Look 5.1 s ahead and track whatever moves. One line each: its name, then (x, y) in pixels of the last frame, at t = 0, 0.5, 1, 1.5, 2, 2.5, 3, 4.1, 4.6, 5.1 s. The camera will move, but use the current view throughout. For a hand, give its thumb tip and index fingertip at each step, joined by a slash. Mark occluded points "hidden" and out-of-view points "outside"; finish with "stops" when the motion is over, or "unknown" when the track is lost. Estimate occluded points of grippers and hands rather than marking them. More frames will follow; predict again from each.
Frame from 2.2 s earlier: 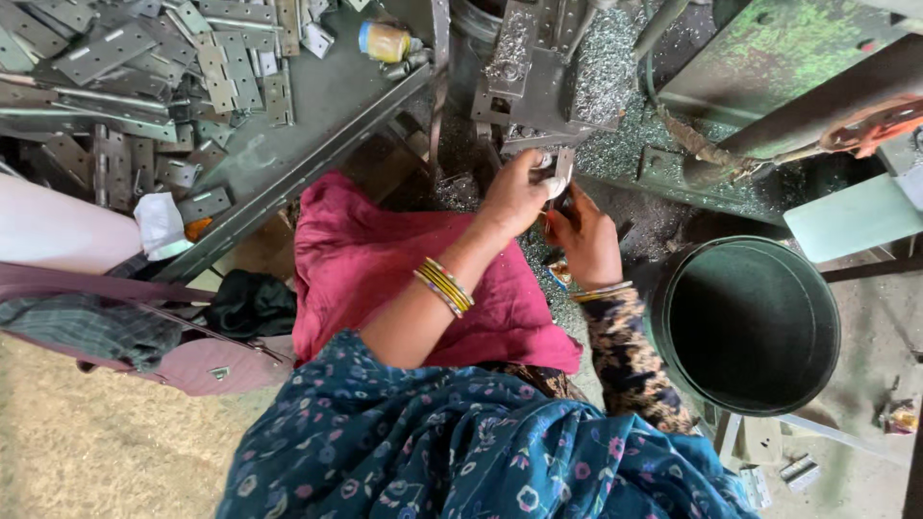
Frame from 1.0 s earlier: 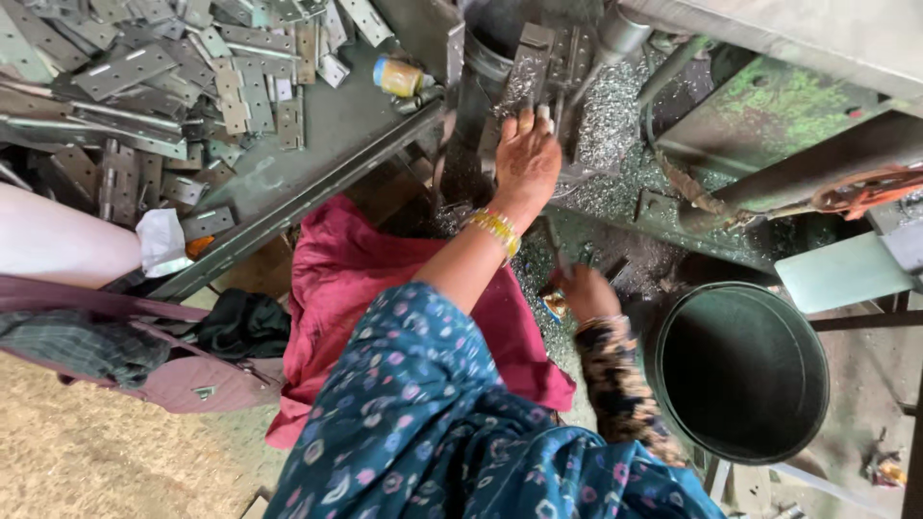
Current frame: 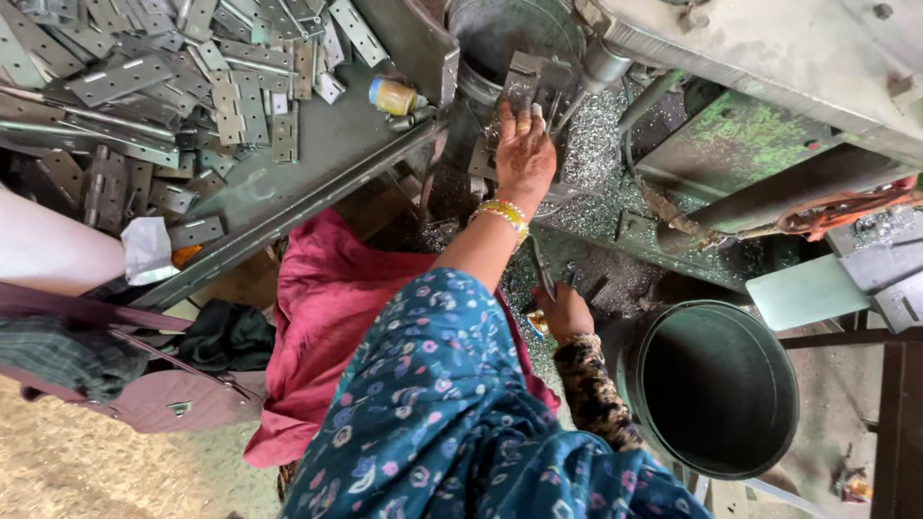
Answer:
bent metal lever handle: (541, 268) (535, 270) (543, 258) (552, 260) (552, 260) (543, 257) (537, 268) (544, 268) (552, 244) (552, 244)
left hand: (542, 138)/(537, 119) (536, 144)/(533, 127) (541, 130)/(538, 110) (544, 145)/(533, 127) (559, 150)/(551, 155) (541, 171)/(532, 153) (541, 150)/(536, 140) (543, 129)/(536, 121) (314, 106)/(269, 52) (299, 130)/(302, 120)
right hand: (534, 294)/(544, 283) (530, 292)/(547, 299) (537, 288)/(565, 277) (563, 259)/(599, 240) (581, 240)/(616, 222) (546, 273)/(563, 276) (541, 282)/(549, 299) (536, 298)/(557, 311) (595, 232)/(610, 234) (580, 232)/(589, 238)

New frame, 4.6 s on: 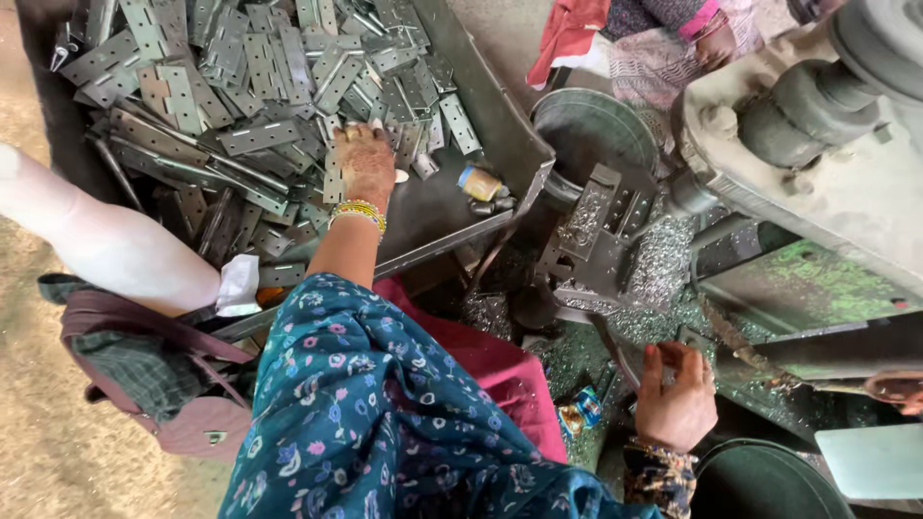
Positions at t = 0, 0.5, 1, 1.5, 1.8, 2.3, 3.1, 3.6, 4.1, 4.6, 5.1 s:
steel hinge with holes: (627, 211) (627, 211) (627, 211) (627, 211) (627, 211) (627, 211) (618, 213) (622, 206) (624, 198) (619, 210) (612, 223)
bent metal lever handle: (616, 350) (616, 350) (616, 350) (616, 350) (616, 350) (601, 351) (593, 355) (577, 366) (588, 353) (584, 353) (603, 347)
left hand: (398, 172)/(372, 123) (383, 193)/(388, 185) (406, 196)/(408, 180) (405, 215)/(403, 204) (395, 220)/(402, 198) (406, 250)/(410, 231) (585, 298)/(581, 267) (590, 269)/(587, 250) (600, 246)/(598, 223) (604, 237)/(605, 215) (594, 280)/(590, 253)
right hand: (651, 343)/(666, 348) (634, 338)/(642, 346) (625, 343)/(631, 346) (620, 348)/(627, 350) (612, 356)/(624, 355) (600, 363)/(619, 355) (584, 384)/(604, 376) (573, 391)/(585, 396) (580, 388)/(586, 394) (582, 391)/(597, 401) (627, 347)/(637, 345)

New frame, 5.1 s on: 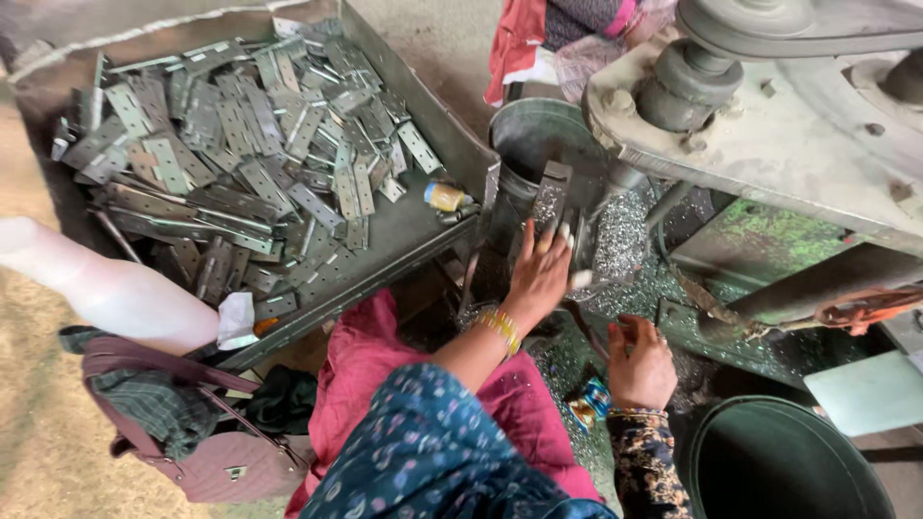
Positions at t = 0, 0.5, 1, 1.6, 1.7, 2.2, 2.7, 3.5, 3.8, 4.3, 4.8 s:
steel hinge with holes: (582, 215) (577, 228) (576, 236) (575, 233) (574, 233) (573, 231) (579, 210) (590, 206) stops
bent metal lever handle: (588, 330) (588, 330) (582, 321) (585, 328) (581, 330) (574, 354) (581, 346) (582, 349) (601, 319) stops
left hand: (574, 271)/(566, 246) (597, 249)/(593, 248) (581, 273)/(563, 243) (574, 275)/(564, 252) (577, 268)/(562, 237) (574, 263)/(564, 238) (572, 243)/(568, 229) (579, 230)/(576, 211) (399, 201)/(369, 179) (377, 226)/(375, 213) (376, 241)/(377, 223)
right hand: (614, 327)/(624, 324) (612, 321)/(620, 320) (604, 329)/(613, 329) (578, 347)/(601, 347) (576, 349)/(600, 353) (571, 378)/(583, 385) (581, 382)/(589, 387) (575, 384)/(594, 388) (636, 332)/(640, 339) (652, 327)/(655, 331) (649, 325)/(651, 330)

